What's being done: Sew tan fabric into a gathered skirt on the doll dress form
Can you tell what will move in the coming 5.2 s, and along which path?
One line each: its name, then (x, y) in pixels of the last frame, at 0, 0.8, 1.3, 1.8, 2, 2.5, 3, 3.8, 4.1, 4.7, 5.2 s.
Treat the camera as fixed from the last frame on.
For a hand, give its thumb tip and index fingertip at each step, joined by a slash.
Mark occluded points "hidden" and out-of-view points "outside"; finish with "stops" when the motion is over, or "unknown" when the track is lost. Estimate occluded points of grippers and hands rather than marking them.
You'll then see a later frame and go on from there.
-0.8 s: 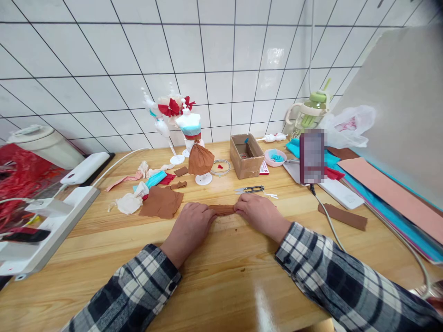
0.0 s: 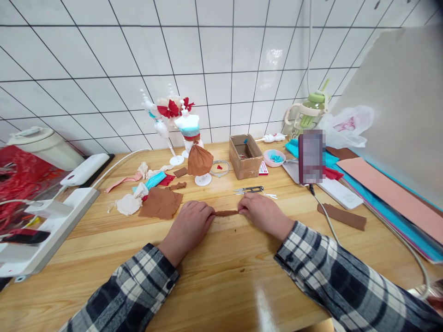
gathered tan fabric piece: (226, 213) (223, 217) (223, 220) (221, 219) (223, 222) (204, 215) (226, 218) (216, 210) (217, 207) (222, 212) (224, 211)
black metal thread snips: (250, 190) (250, 190) (250, 190) (250, 190) (249, 189) (233, 211) (230, 211) (249, 181) stops
left hand: (214, 215)/(213, 217) (220, 219)/(225, 216) (219, 219)/(225, 220) (218, 220)/(223, 222) (218, 223)/(225, 226) (227, 232)/(233, 233) (219, 220)/(227, 220) (216, 214)/(219, 212) (216, 210)/(219, 209) (220, 213)/(223, 214) (220, 214)/(224, 214)
right hand: (242, 211)/(242, 213) (232, 218)/(230, 219) (229, 220)/(228, 222) (260, 189)/(268, 190) (262, 190)/(268, 191) (245, 204)/(246, 207) (239, 201)/(234, 180) (229, 215)/(226, 213) (226, 218)/(228, 217) (222, 214)/(223, 219) (221, 213)/(224, 219)

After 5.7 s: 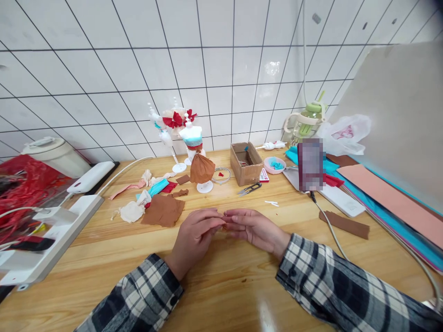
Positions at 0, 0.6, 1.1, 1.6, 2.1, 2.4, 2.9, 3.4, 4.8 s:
gathered tan fabric piece: (223, 221) (226, 218) (229, 226) (221, 218) (226, 225) (229, 233) (225, 233) stops
left hand: (216, 222)/(223, 222) (223, 221)/(226, 225) (224, 226)/(227, 227) (218, 218)/(222, 221) (216, 226)/(225, 226) (219, 231)/(230, 232) (222, 234)/(226, 237) (224, 231)/(224, 234) (221, 234)/(224, 237)
right hand: (232, 220)/(227, 217) (222, 227)/(227, 230) (225, 230)/(232, 231) (225, 226)/(224, 224) (230, 220)/(230, 216) (230, 225)/(230, 224) (231, 229)/(228, 230) stops

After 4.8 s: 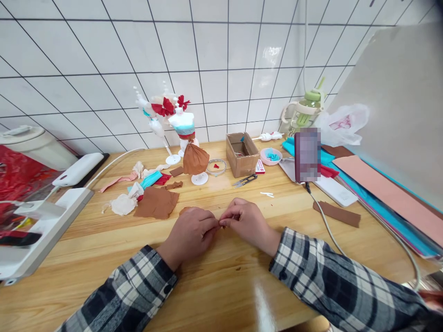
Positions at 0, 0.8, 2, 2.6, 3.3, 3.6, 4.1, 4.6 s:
gathered tan fabric piece: (219, 225) (213, 217) (223, 237) (224, 214) (222, 210) (221, 207) (222, 229) (220, 220)
left hand: (215, 226)/(218, 228) (217, 216)/(218, 219) (226, 223)/(228, 224) (225, 233)/(222, 209) (214, 210)/(218, 213) (210, 207)/(217, 205) (214, 210)/(222, 207) (209, 205)/(216, 203)
right hand: (222, 221)/(220, 223) (220, 215)/(217, 210) (223, 212)/(225, 214) (237, 193)/(235, 197) (238, 191)/(231, 198) (233, 204)/(225, 200) (221, 223)/(218, 221) (224, 212)/(223, 212)

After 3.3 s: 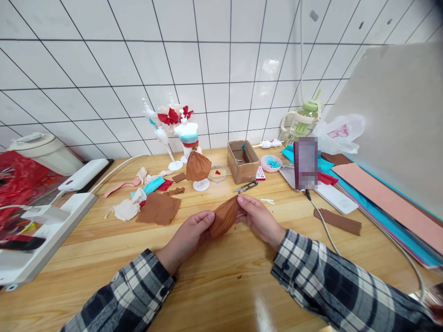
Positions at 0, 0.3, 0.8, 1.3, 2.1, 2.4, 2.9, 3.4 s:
gathered tan fabric piece: (224, 217) (223, 213) (223, 235) (222, 226) (226, 234) (231, 232) (227, 234) (227, 227)
left hand: (216, 216)/(220, 219) (212, 213)/(219, 212) (216, 216)/(224, 213) (211, 211)/(218, 209) (219, 220)/(221, 227) (231, 234)/(231, 229) (224, 220)/(223, 226) (232, 239)/(230, 223)
right hand: (239, 198)/(233, 204) (235, 210)/(227, 207) (223, 230)/(220, 227) (226, 218)/(225, 219) (228, 218)/(223, 214) (229, 212)/(228, 212) (226, 216)/(230, 212) (229, 210)/(230, 210)

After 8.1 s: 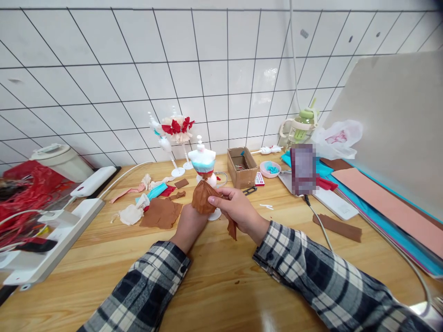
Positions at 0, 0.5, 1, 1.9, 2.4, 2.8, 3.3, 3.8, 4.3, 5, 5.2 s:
gathered tan fabric piece: (232, 226) (229, 232) (226, 201) (210, 193) (211, 199) (208, 199) (212, 203) (209, 200) (210, 203) (198, 198) (194, 196)
doll dress form with blue bodice and tan skirt: (206, 181) (201, 180) (198, 179) (200, 178) (202, 180) (204, 180) (206, 183) (204, 182) (205, 184) (188, 175) (183, 172)
left hand: (210, 204)/(209, 202) (210, 205)/(209, 206) (208, 207)/(208, 198) (204, 175)/(205, 167) (209, 177)/(208, 169) (211, 178)/(206, 167) (213, 182)/(208, 172) stops
right hand: (207, 199)/(207, 196) (211, 204)/(210, 203) (229, 182)/(225, 174) (209, 185)/(210, 179) (213, 182)/(215, 179) (210, 182)/(213, 181) (211, 183)/(216, 182) (213, 181)/(214, 180) (215, 180)/(212, 180) (209, 182)/(209, 196) (206, 190)/(208, 187)

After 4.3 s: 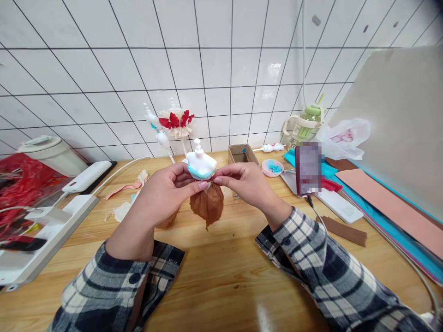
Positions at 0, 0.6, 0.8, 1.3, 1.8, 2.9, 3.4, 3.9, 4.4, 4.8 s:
gathered tan fabric piece: (209, 204) (196, 198) (191, 196) (196, 194) (203, 197) (200, 176) stops
doll dress form with blue bodice and tan skirt: (204, 183) (186, 172) (181, 169) (185, 172) (200, 177) (202, 159) stops
flat tan fabric square: (166, 221) (166, 221) (166, 221) (166, 221) (166, 221) (189, 229) (191, 215) stops
right hand: (214, 180)/(212, 179) (209, 182)/(208, 197) (204, 191)/(207, 186) (209, 195)/(221, 160) (216, 221)/(212, 216) (222, 239)/(212, 234) (277, 195)/(277, 199) (275, 206)/(274, 207) (271, 200)/(269, 201) (271, 205)/(270, 207)

